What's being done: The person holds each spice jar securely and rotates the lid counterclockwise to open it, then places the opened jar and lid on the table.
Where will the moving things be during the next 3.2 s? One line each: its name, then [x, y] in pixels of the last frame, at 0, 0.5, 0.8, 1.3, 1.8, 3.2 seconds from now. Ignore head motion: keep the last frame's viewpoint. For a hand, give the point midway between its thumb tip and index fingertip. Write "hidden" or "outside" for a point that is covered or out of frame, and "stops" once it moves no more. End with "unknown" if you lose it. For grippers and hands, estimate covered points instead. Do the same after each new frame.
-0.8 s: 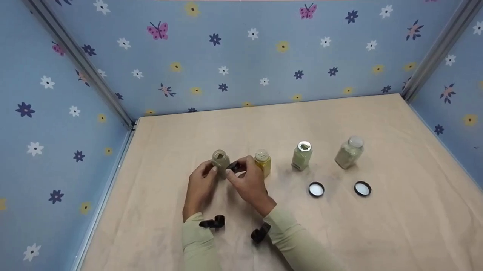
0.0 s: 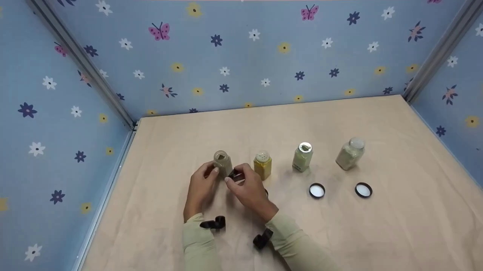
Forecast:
black jar lid with white liner: [235, 175] [236, 177] [234, 178] [231, 181] [230, 183] [228, 198]
right hand: [224, 171] [224, 173] [224, 176] [221, 176] [220, 178] [221, 194]

